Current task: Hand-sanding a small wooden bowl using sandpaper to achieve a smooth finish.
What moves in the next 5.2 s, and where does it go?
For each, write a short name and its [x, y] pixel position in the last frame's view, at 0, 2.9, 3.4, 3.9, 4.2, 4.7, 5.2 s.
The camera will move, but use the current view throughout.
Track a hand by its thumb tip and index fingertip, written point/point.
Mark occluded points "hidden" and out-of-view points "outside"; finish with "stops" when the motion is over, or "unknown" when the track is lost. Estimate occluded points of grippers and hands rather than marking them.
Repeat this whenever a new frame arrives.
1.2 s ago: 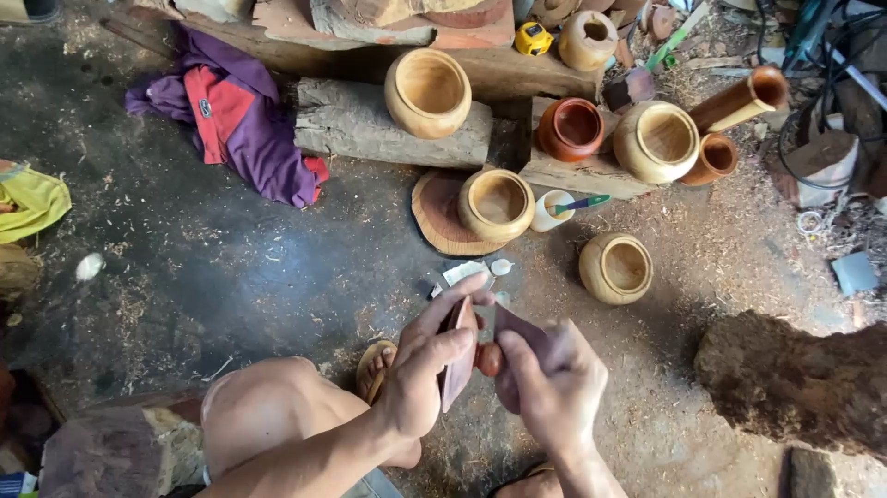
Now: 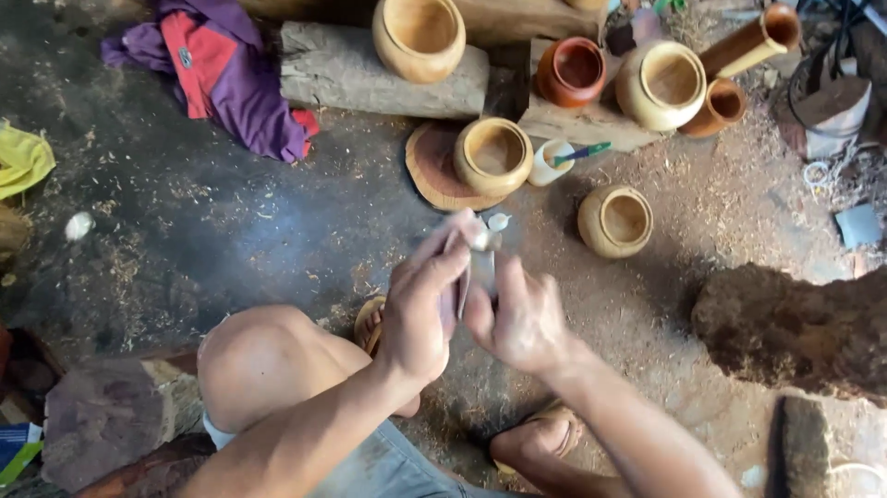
reddish wooden lid with knob: [456, 293] [507, 303] [525, 329] [529, 316] [490, 300] [489, 324] [493, 296]
purplish sandpaper piece: [482, 279] [503, 259] [523, 259] [532, 269] [585, 307] [498, 263] [525, 312]
left hand: [462, 247]/[487, 224] [509, 310]/[520, 255] [544, 312]/[552, 259] [561, 330]/[552, 268] [478, 318]/[496, 244] [517, 358]/[518, 288] [481, 304]/[500, 238]
right hand: [471, 291]/[488, 278] [503, 271]/[483, 268] [483, 286]/[488, 270] [517, 279]/[506, 288] [603, 297]/[582, 295] [498, 262]/[474, 286] [519, 305]/[521, 301]

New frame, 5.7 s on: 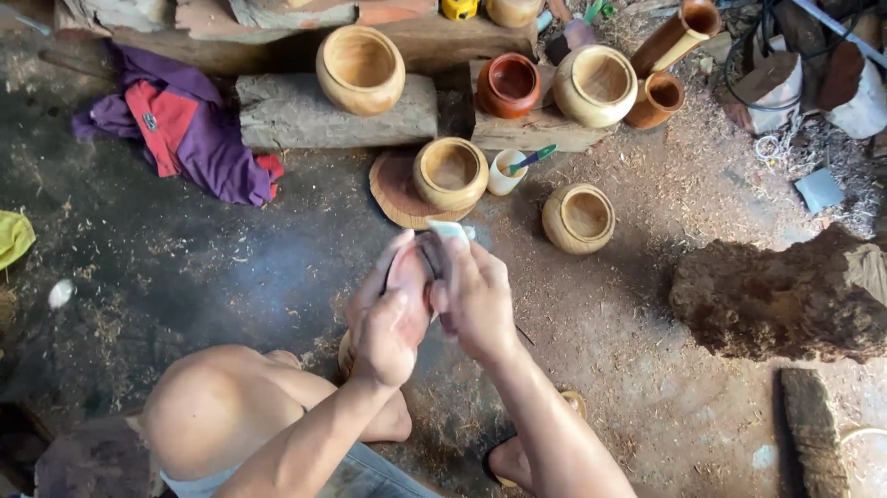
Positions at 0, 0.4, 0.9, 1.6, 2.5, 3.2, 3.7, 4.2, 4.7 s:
reddish wooden lid with knob: [410, 290] [408, 271] [400, 267] [405, 294] [392, 302] [434, 294] [445, 278] [451, 284] [455, 314]
purplish sandpaper piece: [443, 249] [450, 283] [411, 292] [438, 341] [471, 339] [452, 320] [474, 307] [491, 300] [491, 307]
left hand: [402, 297]/[409, 236] [421, 284]/[414, 227] [386, 253]/[416, 246] [366, 261]/[417, 226] [410, 297]/[421, 242] [438, 258]/[459, 260] [428, 280]/[464, 245] [455, 307]/[478, 249] [478, 327]/[501, 283]
right hand: [456, 241]/[435, 275] [459, 309]/[454, 248] [412, 317]/[405, 255] [428, 371]/[452, 343] [467, 333]/[464, 287] [458, 334]/[464, 307] [478, 293]/[478, 300] [488, 296]/[489, 298] [495, 301]/[482, 307]

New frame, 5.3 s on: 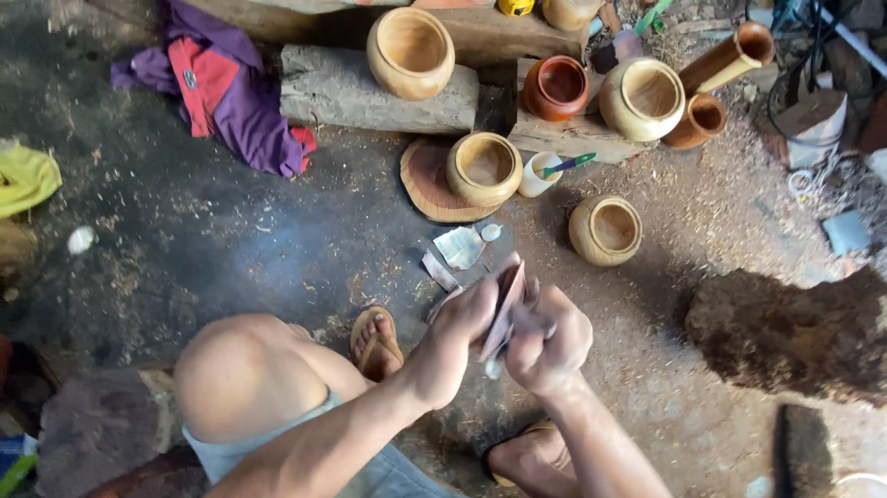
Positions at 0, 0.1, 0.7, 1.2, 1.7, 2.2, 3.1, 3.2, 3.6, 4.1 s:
reddish wooden lid with knob: [503, 311] [497, 322] [492, 292] [452, 343] [457, 361] [589, 474] [581, 492] stops
purplish sandpaper piece: [521, 326] [501, 345] [514, 321] [523, 302] [568, 279] [729, 411] [646, 372] [635, 367] [627, 363] [625, 410]
left hand: [494, 289]/[516, 258] [506, 266]/[527, 271] [516, 296]/[525, 263] [448, 399]/[473, 294] [409, 334]/[459, 276] [612, 440]/[606, 437] [641, 348]/[611, 346] [624, 337]/[595, 339] [630, 349]/[613, 336] [673, 428]/[675, 415]
right hand: [482, 352]/[507, 331] [485, 348]/[505, 332] [498, 339]/[501, 324] [530, 292]/[513, 283] [571, 269]/[548, 253] [786, 428]/[719, 376] [662, 409]/[694, 397] [663, 400]/[698, 385] [634, 385]/[631, 385] [637, 405]/[627, 404]

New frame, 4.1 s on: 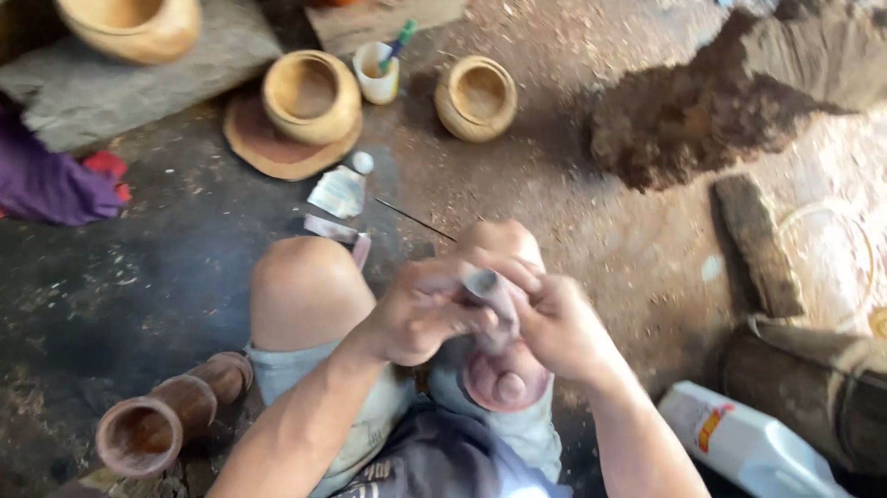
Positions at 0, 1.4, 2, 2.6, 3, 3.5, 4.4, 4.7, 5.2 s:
reddish wooden lid with knob: [506, 376] [552, 304] [532, 323] [543, 310] [553, 310] [551, 308] [560, 302] [559, 295] [562, 303]
purplish sandpaper piece: [489, 302] hidden [517, 290] [520, 301] [504, 305] [533, 306] [546, 292] [540, 288] [519, 316]
left hand: [503, 313]/[510, 295] [542, 296]/[529, 298] [526, 293]/[512, 294] [522, 310]/[524, 283] [494, 324]/[505, 329] [535, 307]/[536, 293] [535, 294]/[542, 284] [538, 296]/[540, 274] [499, 314]/[498, 306]
right hand: [517, 283]/[515, 283] [559, 298]/[568, 264] [537, 351]/[556, 275] [542, 327]/[570, 268] [570, 306]/[590, 256] [545, 357]/[578, 269] [556, 347]/[590, 261] [556, 335]/[591, 252] [565, 333]/[589, 265]

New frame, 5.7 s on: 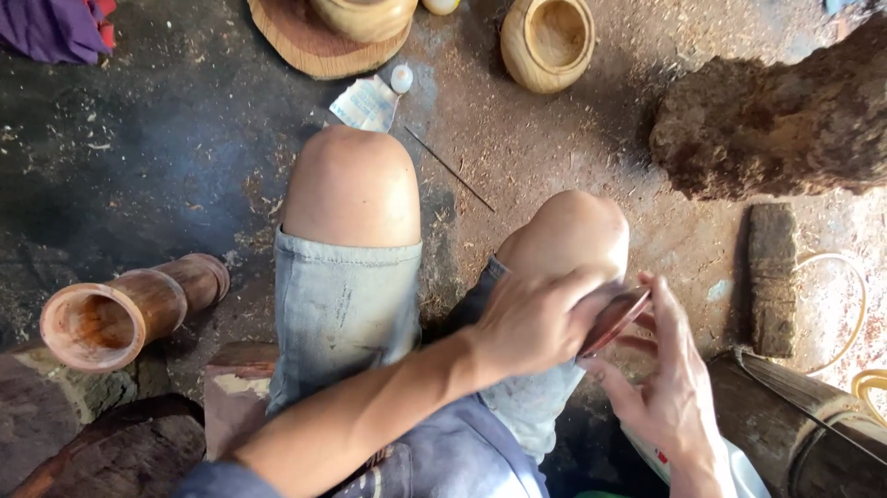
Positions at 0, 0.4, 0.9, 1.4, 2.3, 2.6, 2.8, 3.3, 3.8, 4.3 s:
reddish wooden lid with knob: [615, 322] [622, 304] [616, 319] [616, 303] [620, 302] [623, 308] [627, 311] [630, 319] [607, 324] [598, 344]
purplish sandpaper piece: [599, 299] [582, 325] [629, 283] [574, 318] [584, 320] [584, 322] [621, 273] [597, 320] [550, 312] [557, 343]
left hand: [605, 302]/[608, 286] [551, 324]/[588, 298] [616, 287]/[622, 273] [551, 326]/[580, 298] [561, 317]/[587, 293] [563, 335]/[588, 296] [601, 299]/[623, 256] [582, 326]/[608, 304] [550, 318]/[559, 302] [572, 358]/[565, 347]
right hand: [589, 362]/[658, 277] [594, 350]/[653, 265] [587, 366]/[648, 294] [605, 335]/[651, 270] [606, 337]/[646, 271] [639, 320]/[656, 265] [640, 329]/[657, 272] [616, 350]/[655, 283] [571, 349]/[644, 296] [614, 346]/[609, 324]

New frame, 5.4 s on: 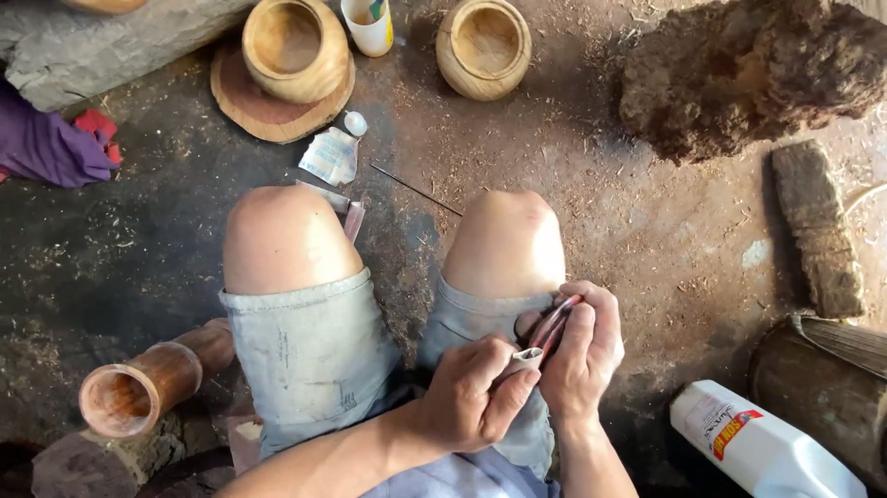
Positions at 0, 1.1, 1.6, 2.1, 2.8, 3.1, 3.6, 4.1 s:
reddish wooden lid with knob: [550, 329] [526, 321] [516, 309] [507, 327] [515, 323] [512, 308] [502, 313] [508, 308]
purplish sandpaper piece: [523, 362] [513, 356] [509, 341] [504, 312] [498, 356] [497, 347] [502, 272] [486, 343]
left hand: [530, 378]/[505, 390] [527, 361]/[509, 366] [522, 339]/[506, 343] [518, 325]/[492, 336] [517, 352]/[496, 355] [516, 343]/[488, 351] [513, 280]/[485, 298] [507, 346]/[492, 346]
right hand: [588, 307]/[564, 294] [567, 270]/[545, 287] [560, 261]/[530, 290] [532, 274]/[521, 290] [561, 282]/[518, 300] [558, 254]/[550, 235] [546, 241]/[533, 235] [557, 253]/[536, 241]

